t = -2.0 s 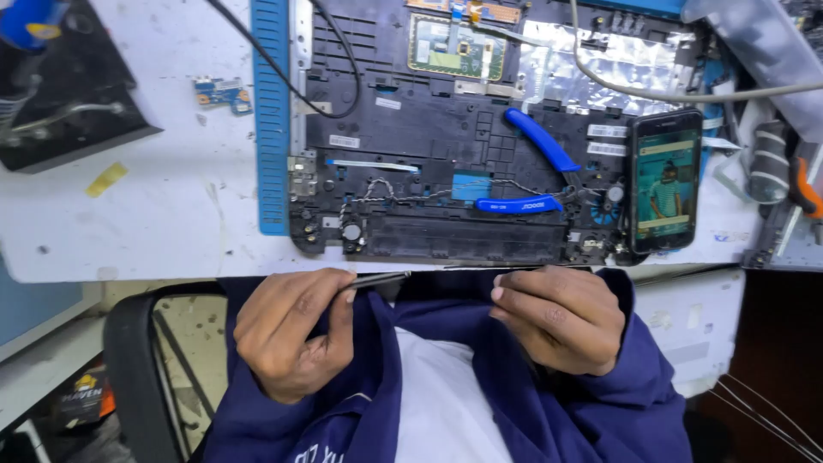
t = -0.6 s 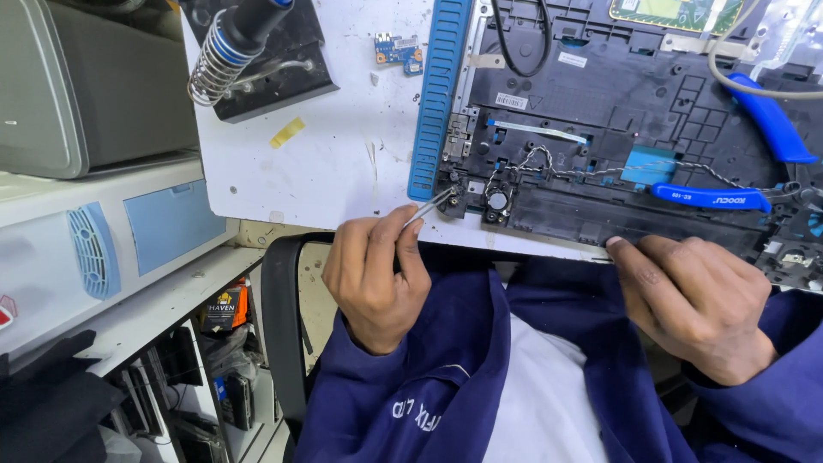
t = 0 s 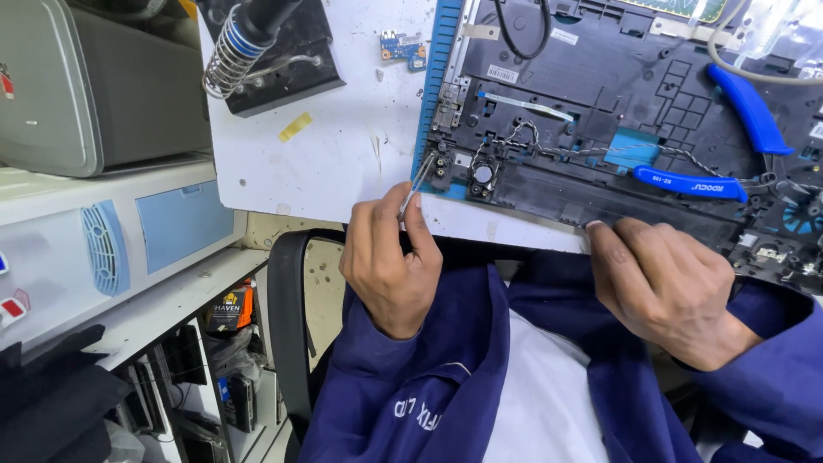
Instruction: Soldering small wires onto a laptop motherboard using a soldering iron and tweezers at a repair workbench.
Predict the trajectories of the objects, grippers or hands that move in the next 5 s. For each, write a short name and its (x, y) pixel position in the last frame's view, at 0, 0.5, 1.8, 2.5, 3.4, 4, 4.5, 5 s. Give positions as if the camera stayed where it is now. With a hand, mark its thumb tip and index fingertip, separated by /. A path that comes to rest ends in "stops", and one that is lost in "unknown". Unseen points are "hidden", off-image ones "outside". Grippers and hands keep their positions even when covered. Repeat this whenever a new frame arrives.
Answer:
metal tweezers: (411, 192) (430, 170) (430, 168) (430, 168) (429, 170) (422, 181) (429, 181) (431, 179)
blue and black soldering iron: (257, 21) (257, 21) (257, 21) (257, 21) (257, 21) (257, 21) outside outside
left hand: (410, 195)/(407, 188) (396, 199)/(422, 170) (397, 208)/(427, 170) (402, 202)/(424, 171) (398, 203)/(423, 175) (409, 219)/(424, 186) (410, 222)/(422, 188) (413, 215)/(427, 187)
right hand: (595, 230)/(599, 232) (597, 227)/(598, 229) (597, 229)/(596, 229) (593, 231)/(598, 233) (596, 248)/(595, 239) (306, 72)/(350, 48) outside/(324, 40) outside

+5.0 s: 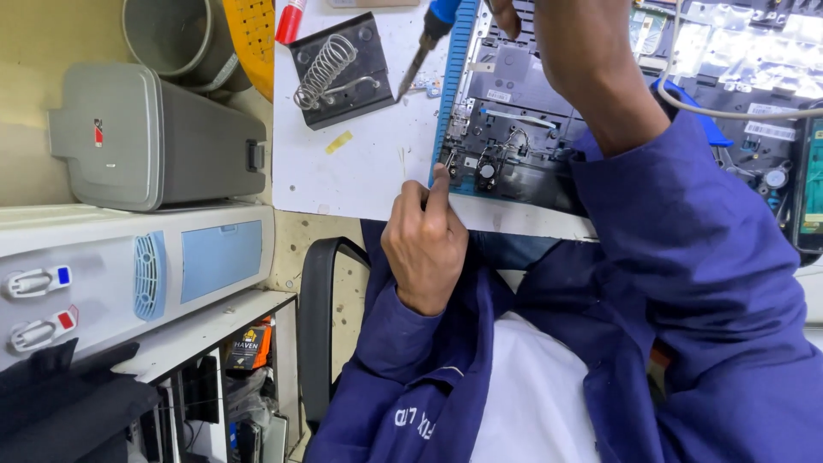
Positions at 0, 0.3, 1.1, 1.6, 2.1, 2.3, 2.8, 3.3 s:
blue and black soldering iron: (441, 13) (451, 53) (384, 55) (398, 82) (413, 116) (414, 120) (412, 123) (410, 129)
right hand: outside/(432, 8) outside/(448, 25) (503, 123)/(495, 133) (503, 148)/(497, 155) stops

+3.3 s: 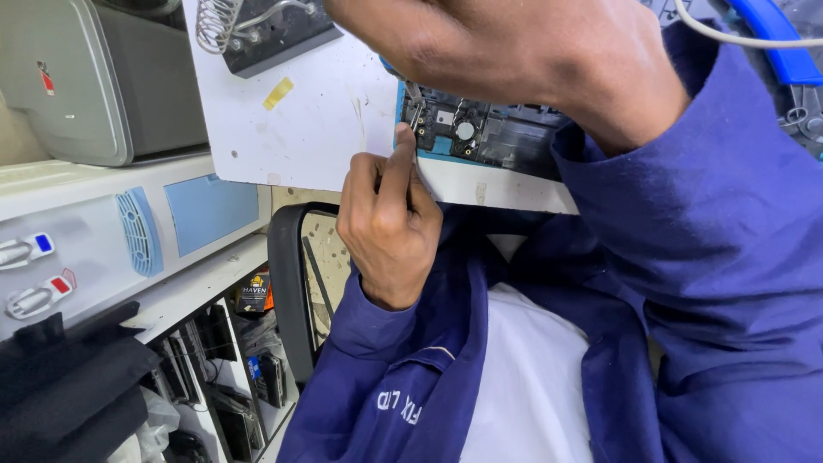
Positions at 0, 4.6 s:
blue and black soldering iron: (390, 64) outside
right hand: (503, 99)/(500, 102) (316, 14)/(411, 13)

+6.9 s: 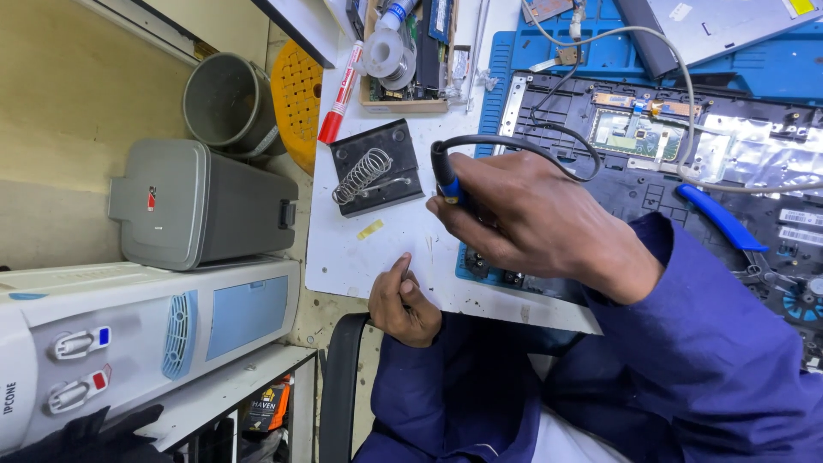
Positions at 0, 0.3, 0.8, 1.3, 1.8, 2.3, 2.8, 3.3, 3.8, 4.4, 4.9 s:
right hand: (436, 209)/(471, 209) (433, 208)/(470, 207) (435, 207)/(469, 204) (432, 209)/(469, 204) (432, 208)/(467, 205) (432, 209)/(468, 206) (446, 209)/(463, 205) (447, 209)/(455, 193) (445, 209)/(459, 195) (447, 207)/(457, 197) (442, 210)/(460, 203)

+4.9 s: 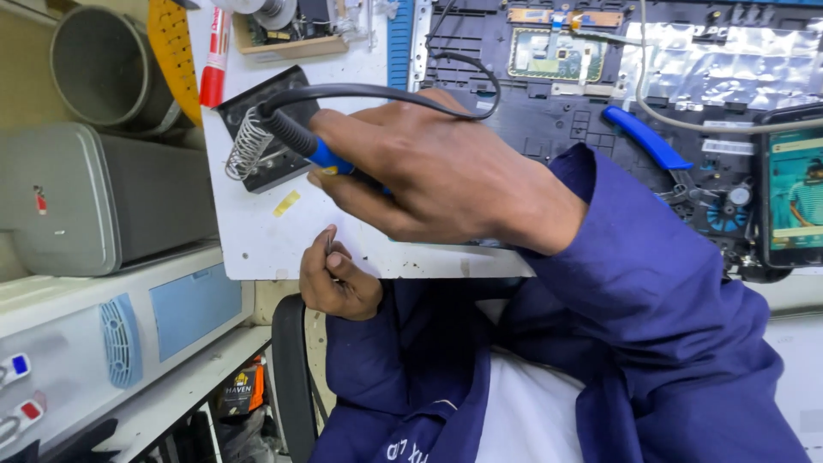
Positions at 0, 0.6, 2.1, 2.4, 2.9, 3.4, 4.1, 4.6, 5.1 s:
metal tweezers: (329, 244) (332, 243) (330, 244) (331, 243) (335, 235) (381, 253) (391, 252) hidden hidden
left hand: (329, 258)/(327, 229) (330, 258)/(330, 231) (328, 258)/(328, 232) (328, 259)/(327, 233) (334, 248)/(330, 224) (376, 261)/(374, 234) (382, 248)/(384, 234) (381, 242)/(386, 239) (367, 251)/(386, 243)

